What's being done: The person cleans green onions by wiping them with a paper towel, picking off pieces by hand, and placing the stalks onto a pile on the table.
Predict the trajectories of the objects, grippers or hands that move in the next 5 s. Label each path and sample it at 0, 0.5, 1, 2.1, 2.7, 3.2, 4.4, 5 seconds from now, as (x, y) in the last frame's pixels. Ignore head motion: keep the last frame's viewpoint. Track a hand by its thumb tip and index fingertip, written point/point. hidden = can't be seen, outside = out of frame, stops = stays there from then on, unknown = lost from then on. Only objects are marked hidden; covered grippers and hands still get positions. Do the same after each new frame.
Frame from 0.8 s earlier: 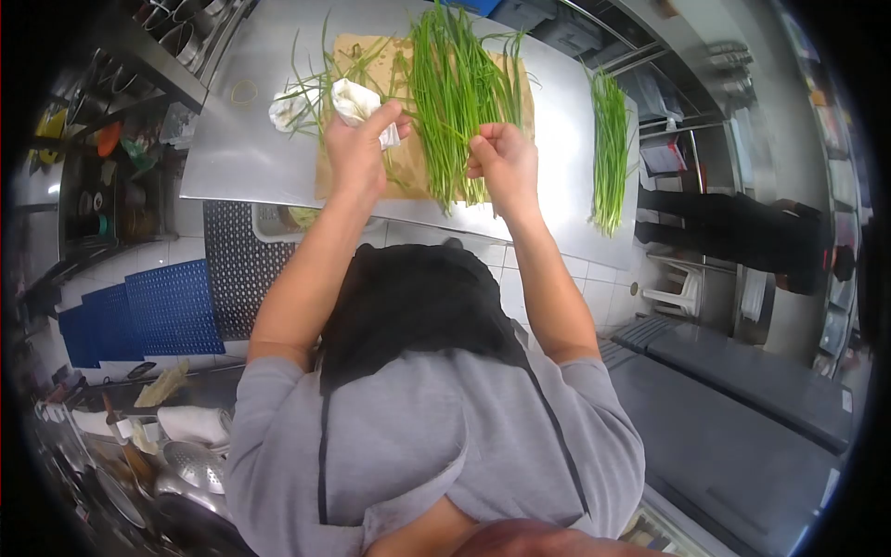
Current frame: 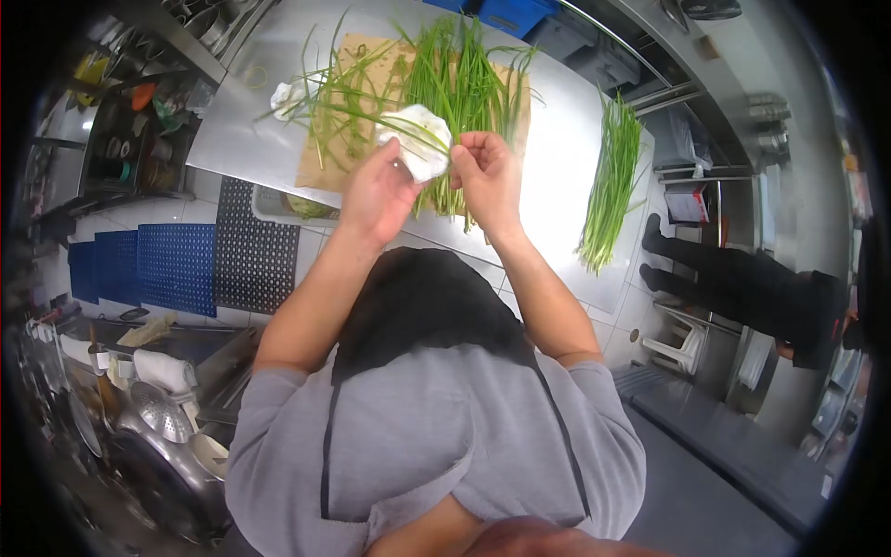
crumpled white paper towel: (415, 138) (429, 143) (440, 141) (376, 56) (336, 75) (416, 116) (349, 79) (242, 86)
green onion stalk: (379, 120) (387, 117) (379, 118) (489, 139) (640, 96) (435, 86) (470, 138) (669, 121)
left hand: (394, 140)/(417, 127) (437, 170)/(439, 144) (455, 153)/(453, 143) (382, 58)/(376, 50) (323, 84)/(328, 66) (406, 130)/(418, 111) (352, 77)/(347, 63) (243, 85)/(250, 75)
right hand: (457, 147)/(459, 143) (464, 163)/(466, 158) (467, 172)/(471, 167) (601, 231)/(602, 224) (676, 197)/(675, 172) (467, 131)/(468, 119) (578, 206)/(584, 177) (696, 208)/(702, 189)

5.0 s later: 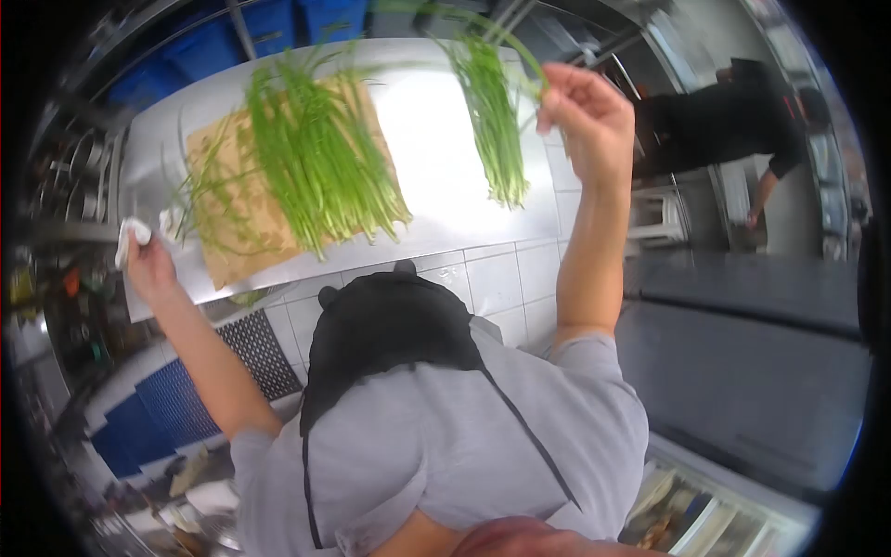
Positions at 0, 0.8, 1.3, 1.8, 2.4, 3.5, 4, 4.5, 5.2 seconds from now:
crumpled white paper towel: (132, 237) (204, 209) (196, 252) (203, 244) (213, 232) (268, 229) (299, 220) (285, 201) (276, 196)
green onion stalk: (466, 31) (502, 123) hidden hidden hidden hidden hidden hidden hidden
green onion stalk: hidden hidden hidden (321, 185) (320, 141) (244, 207) (260, 218) (275, 199) (303, 147)
left hand: (132, 235)/(133, 224) (203, 219)/(199, 196) (194, 265)/(188, 236) (202, 256)/(199, 228) (197, 244)/(204, 218) (282, 265)/(273, 211) (313, 223)/(310, 208) (287, 196)/(288, 184) (283, 195)/(278, 177)
right hand: (551, 96)/(548, 72) (523, 162)/(522, 155) (313, 231)/(321, 229) (341, 211)/(341, 206) (374, 168)/(376, 162) (300, 219)/(302, 212) (331, 231)/(333, 230) (365, 234)/(363, 228) (366, 146)/(365, 137)

